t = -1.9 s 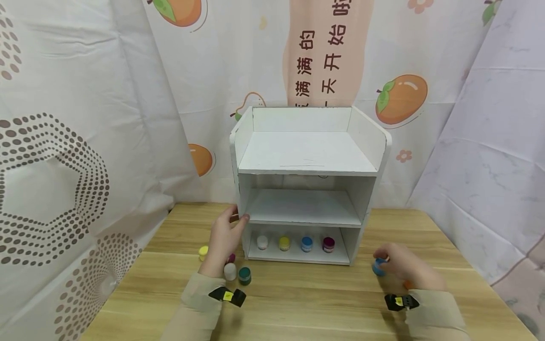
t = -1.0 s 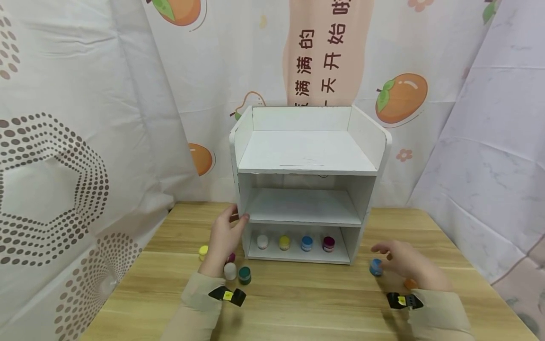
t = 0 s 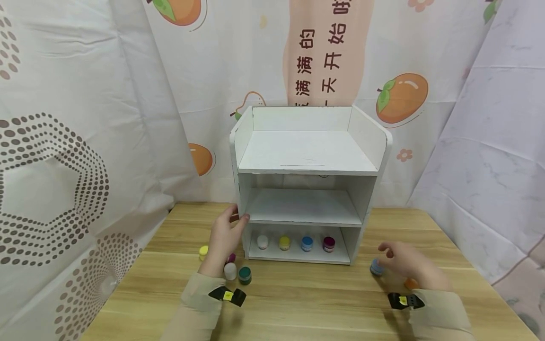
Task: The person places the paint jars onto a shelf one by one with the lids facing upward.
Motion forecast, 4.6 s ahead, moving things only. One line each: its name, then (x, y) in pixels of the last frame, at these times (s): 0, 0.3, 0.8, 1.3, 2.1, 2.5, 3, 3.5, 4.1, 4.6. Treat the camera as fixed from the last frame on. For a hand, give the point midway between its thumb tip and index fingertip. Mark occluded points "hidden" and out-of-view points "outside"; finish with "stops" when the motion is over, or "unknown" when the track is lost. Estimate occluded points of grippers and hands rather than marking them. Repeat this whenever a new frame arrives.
light blue paint jar: (377, 267) (377, 266) (377, 266) (377, 266) (377, 264) (377, 260) (372, 258) (356, 241) (337, 213) (334, 206)
right hand: (384, 258) (386, 254) (382, 259) (381, 268) (380, 266) (380, 264) (375, 260) (359, 248) (342, 217) (342, 206)

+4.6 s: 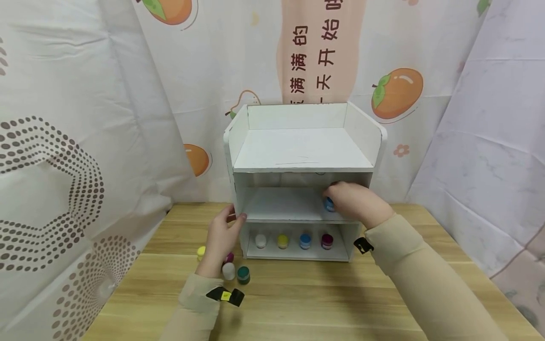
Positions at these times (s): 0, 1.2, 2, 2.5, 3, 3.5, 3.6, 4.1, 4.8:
orange paint jar: (410, 278) (410, 278) (410, 278) (410, 278) (410, 278) (410, 278) (410, 278) (412, 277) (399, 273)
right hand: (339, 203) (333, 200) (354, 222) (381, 225) (396, 227) (405, 248) (405, 253) (407, 268) (396, 265)

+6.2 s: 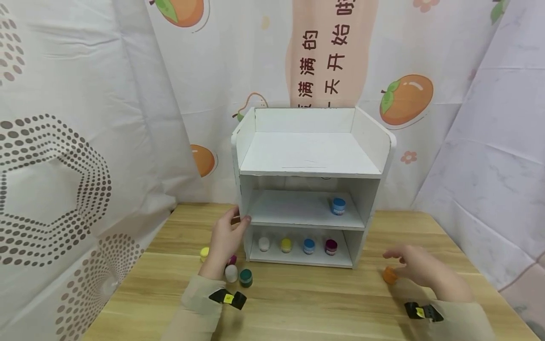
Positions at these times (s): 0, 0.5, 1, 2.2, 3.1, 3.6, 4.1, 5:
right hand: (396, 268) (395, 271) (395, 276) (392, 273) (393, 270) (392, 273) (393, 275) (385, 272)

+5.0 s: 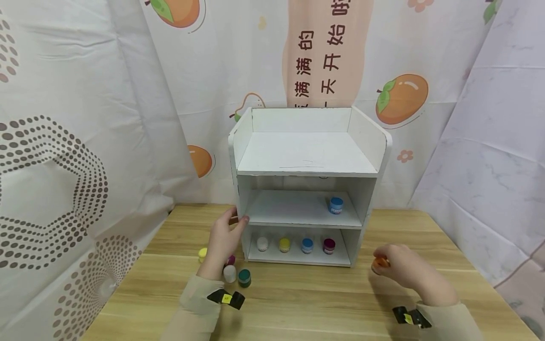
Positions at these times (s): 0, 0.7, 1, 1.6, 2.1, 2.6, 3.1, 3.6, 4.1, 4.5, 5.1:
orange paint jar: (381, 264) (355, 265) (339, 259) (327, 228) (316, 210) (312, 203) stops
right hand: (382, 269) (355, 271) (340, 264) (329, 233) (319, 215) (316, 209) (315, 210) (315, 209) (314, 209) (310, 208) (348, 199)

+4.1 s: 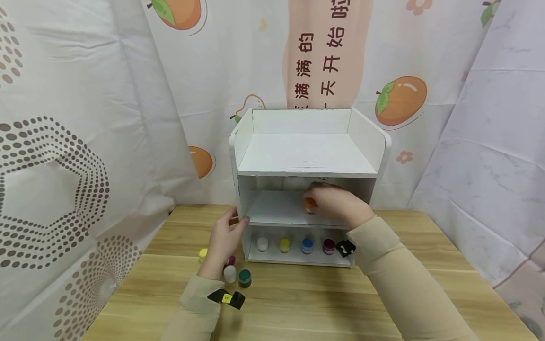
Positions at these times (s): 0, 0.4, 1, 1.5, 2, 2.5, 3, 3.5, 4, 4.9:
dark green paint jar: (244, 278) (244, 278) (244, 278) (244, 278) (244, 278) (244, 278) (244, 278) (246, 278) (252, 277) (267, 284)
left hand: (249, 213) (245, 212) (244, 216) (260, 238) (264, 249) (264, 251) (259, 263) (255, 279) (260, 280) (276, 288)
right hand: (314, 209) (310, 208) (347, 198) (385, 193) (373, 202) (366, 206) stops

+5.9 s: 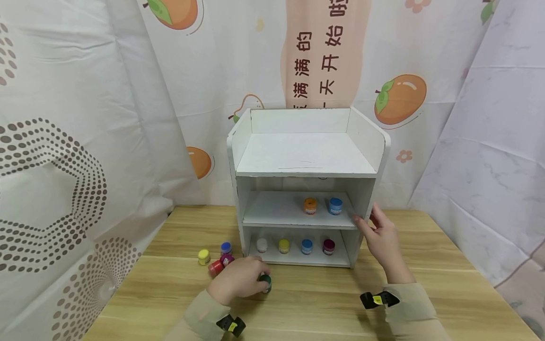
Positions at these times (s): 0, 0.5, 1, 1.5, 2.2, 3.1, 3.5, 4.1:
dark green paint jar: (265, 283) (266, 284) (266, 283) (266, 283) (267, 282) (262, 271) (267, 256) (275, 224)
left hand: (274, 286) (270, 284) (272, 282) (276, 284) (275, 288) (271, 274) (277, 260) (284, 226)

